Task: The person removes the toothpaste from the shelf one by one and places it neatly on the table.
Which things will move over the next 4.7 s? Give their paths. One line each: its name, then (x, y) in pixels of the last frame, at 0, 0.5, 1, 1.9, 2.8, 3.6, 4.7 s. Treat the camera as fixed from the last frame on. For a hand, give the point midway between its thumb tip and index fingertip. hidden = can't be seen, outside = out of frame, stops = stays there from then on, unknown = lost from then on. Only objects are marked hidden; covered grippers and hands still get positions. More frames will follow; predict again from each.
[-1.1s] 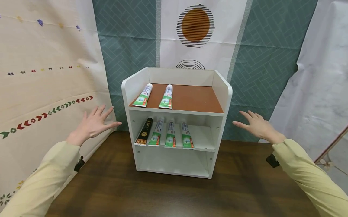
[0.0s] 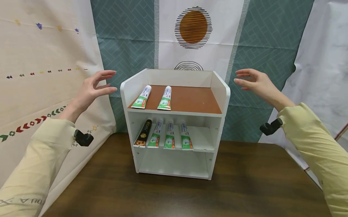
green and white toothpaste tube: (166, 98) (166, 98) (166, 98) (165, 99) (164, 97) (192, 78) (250, 94)
left hand: (113, 80) (123, 79) (127, 85) stops
right hand: (236, 77) (209, 68) (182, 79) (164, 99) (163, 96) (193, 77) (254, 96)

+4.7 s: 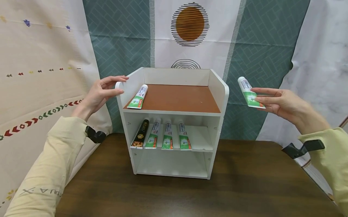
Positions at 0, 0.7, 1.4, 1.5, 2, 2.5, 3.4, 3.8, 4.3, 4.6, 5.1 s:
green and white toothpaste tube: (249, 93) (244, 126) (242, 146) (242, 149) (240, 160) (236, 165) stops
right hand: (253, 95) (247, 129) (244, 149) (243, 152) (241, 164) (237, 170) (236, 171) (236, 173) (239, 174) (236, 171) (238, 165)

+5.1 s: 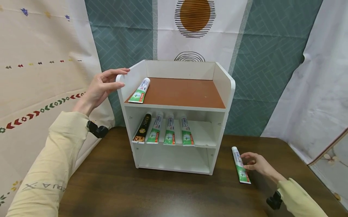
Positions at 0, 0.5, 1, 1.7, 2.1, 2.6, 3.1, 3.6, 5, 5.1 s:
right hand: (241, 163) (243, 138) (242, 113) (242, 76) (223, 60) (197, 60) (172, 69) (156, 81) (134, 91) (137, 90)

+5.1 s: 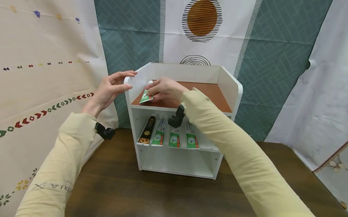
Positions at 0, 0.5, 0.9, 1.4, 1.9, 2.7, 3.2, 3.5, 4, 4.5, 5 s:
green and white toothpaste tube: (147, 92) (162, 82) (178, 76) (201, 70) (231, 70) (263, 95) (255, 130) (255, 143) (257, 158) (258, 167) (257, 169)
right hand: (144, 92) (161, 83) (177, 75) (202, 70) (233, 69) (268, 98) (259, 133) (256, 147) (257, 162) (257, 171) (257, 174)

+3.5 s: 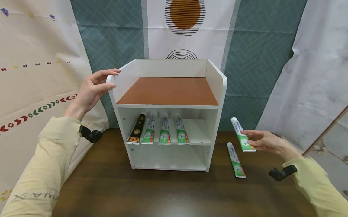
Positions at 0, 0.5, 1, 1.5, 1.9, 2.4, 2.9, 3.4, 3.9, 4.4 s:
green and white toothpaste tube: (242, 135) (243, 147) (245, 156) (243, 158) (243, 159) (244, 158) (242, 157) (240, 158) (233, 156) (233, 156)
right hand: (244, 138) (246, 153) (247, 161) (247, 165) (246, 166) (246, 162) (244, 161) (244, 162) (247, 156) (231, 146)

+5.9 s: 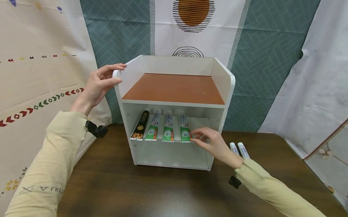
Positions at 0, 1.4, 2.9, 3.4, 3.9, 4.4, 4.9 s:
green and white toothpaste tube: (185, 128) (184, 130) (203, 153) (227, 153) (246, 153) (255, 152) (256, 152)
right hand: (190, 139) (180, 134) (213, 158) (240, 158) (258, 158) (265, 158) (260, 157)

